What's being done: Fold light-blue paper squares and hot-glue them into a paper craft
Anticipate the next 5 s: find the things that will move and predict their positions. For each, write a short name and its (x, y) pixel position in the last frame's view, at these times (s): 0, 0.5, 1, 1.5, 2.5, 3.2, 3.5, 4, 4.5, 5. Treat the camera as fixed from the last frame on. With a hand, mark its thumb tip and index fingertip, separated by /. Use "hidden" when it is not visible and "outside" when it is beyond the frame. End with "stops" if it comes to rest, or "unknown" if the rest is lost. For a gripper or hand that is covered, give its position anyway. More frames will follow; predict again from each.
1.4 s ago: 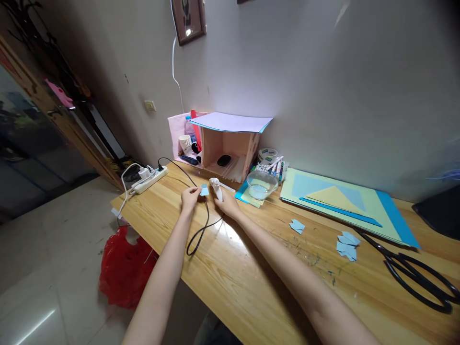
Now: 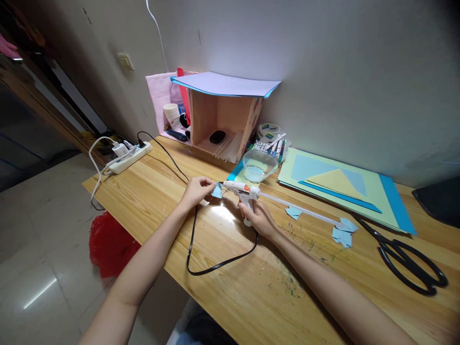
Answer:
white hot glue gun: (245, 194) (245, 194) (246, 193) (246, 192) (208, 166) stops
folded light-blue paper piece: (217, 191) (217, 191) (216, 190) (215, 189) (253, 192) (275, 203) (277, 204) (278, 207) stops
left hand: (218, 186)/(215, 188) (218, 186)/(215, 188) (217, 185)/(214, 187) (216, 184)/(213, 186) (249, 185)/(246, 185) (271, 199)/(267, 197) (272, 200)/(268, 200) (276, 202)/(270, 201) (278, 205)/(274, 206) (280, 206)/(276, 208)
right hand: (240, 204)/(243, 214) (240, 204)/(242, 214) (240, 203)/(242, 211) (240, 203)/(241, 211) (228, 188)/(227, 183) (283, 209)/(279, 213) (285, 209)/(283, 215) (284, 211)/(283, 217) stops

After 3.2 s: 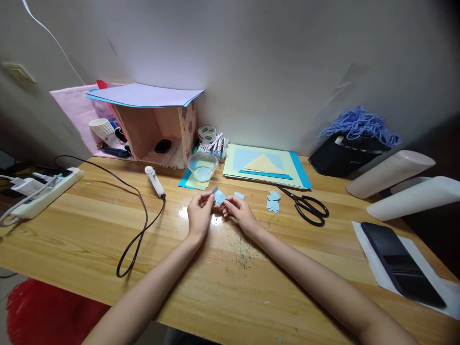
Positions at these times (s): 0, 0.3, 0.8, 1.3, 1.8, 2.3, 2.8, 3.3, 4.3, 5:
folded light-blue paper piece: (219, 197) (221, 198) (223, 200) (223, 201) (224, 202) (223, 205) (223, 207) (223, 206) (220, 213) (221, 209)
left hand: (215, 195)/(213, 194) (215, 196)/(215, 196) (218, 197)/(217, 197) (220, 199)/(220, 200) (221, 199)/(222, 201) (222, 201)/(222, 204) (222, 202)/(221, 205) (222, 202)/(221, 205) (223, 207)/(220, 210) (224, 210)/(222, 211)
right hand: (224, 201)/(224, 205) (226, 201)/(228, 205) (226, 202)/(229, 208) (226, 202)/(230, 207) (225, 203)/(230, 208) (224, 205)/(230, 210) stops

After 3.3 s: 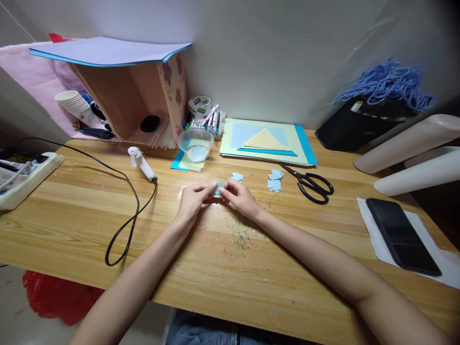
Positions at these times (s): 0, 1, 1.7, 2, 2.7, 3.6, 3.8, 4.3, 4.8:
left hand: (218, 185)/(217, 187) (219, 190)/(215, 193) (219, 194)/(218, 194) (220, 193)/(217, 195) (222, 195)/(219, 199) (219, 192)/(218, 196) stops

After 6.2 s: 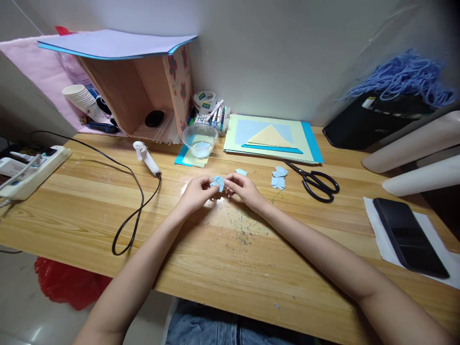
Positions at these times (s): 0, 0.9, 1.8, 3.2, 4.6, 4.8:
folded light-blue paper piece: (218, 182) (221, 180) (222, 182) (251, 164) stops
folded light-blue paper piece: (280, 172) (280, 172) (280, 172) hidden (171, 173) (78, 164)
left hand: (220, 186)/(218, 190) (220, 184)/(216, 189) (223, 186)/(220, 189) (232, 186)/(234, 191) (164, 172)/(170, 163) (83, 162)/(90, 161)
right hand: (224, 182)/(225, 185) (221, 186)/(229, 189) (224, 183)/(227, 185) (267, 163)/(265, 166) (219, 179)/(213, 178) (175, 179)/(175, 171)

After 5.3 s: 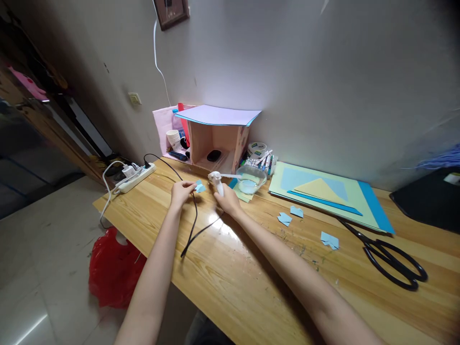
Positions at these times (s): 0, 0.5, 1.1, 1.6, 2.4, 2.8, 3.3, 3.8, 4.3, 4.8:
white hot glue gun: (217, 183) (266, 210) (263, 215) (263, 214) (263, 214) (262, 211) (217, 180) stops
folded light-blue paper piece: (199, 187) (236, 207) (237, 210) (237, 211) (236, 209) (235, 208) (238, 230) (269, 215) (274, 216) (274, 220)
left hand: (200, 183)/(196, 184) (238, 203)/(235, 205) (238, 204)/(237, 206) (238, 204)/(237, 206) (237, 203)/(235, 205) (236, 202)/(233, 203) (237, 220)/(235, 221) (267, 206)/(265, 204) (272, 212)/(271, 209) (273, 214)/(271, 215)
right hand: (216, 192)/(218, 193) (262, 223)/(259, 220) (259, 225)/(254, 223) (259, 225)/(253, 223) (259, 225)/(254, 224) (259, 223)/(255, 220) (216, 190)/(215, 188) unknown

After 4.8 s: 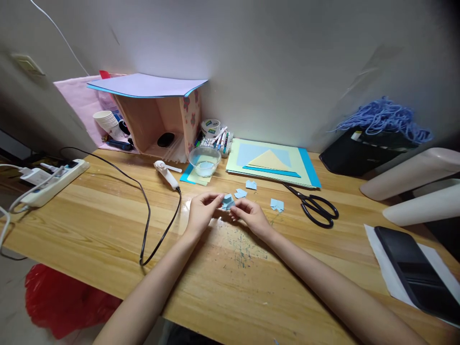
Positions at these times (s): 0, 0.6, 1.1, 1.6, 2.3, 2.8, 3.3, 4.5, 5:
folded light-blue paper piece: (227, 201) (227, 205) (228, 207) (230, 209) (229, 209) (229, 210) (228, 210) (225, 207) (131, 190)
left hand: (225, 196)/(224, 197) (228, 201)/(225, 197) (229, 204)/(227, 204) (233, 208)/(230, 203) (231, 207)/(228, 204) (231, 210)/(230, 205) (228, 209)/(228, 203) (230, 206)/(229, 204) (135, 186)/(136, 187)
right hand: (232, 208)/(231, 212) (231, 210)/(232, 215) (236, 203)/(234, 209) (234, 205)/(235, 209) (232, 208)/(234, 212) (232, 207)/(233, 211) (235, 201)/(233, 207) (233, 207)/(231, 204) (184, 191)/(186, 184)

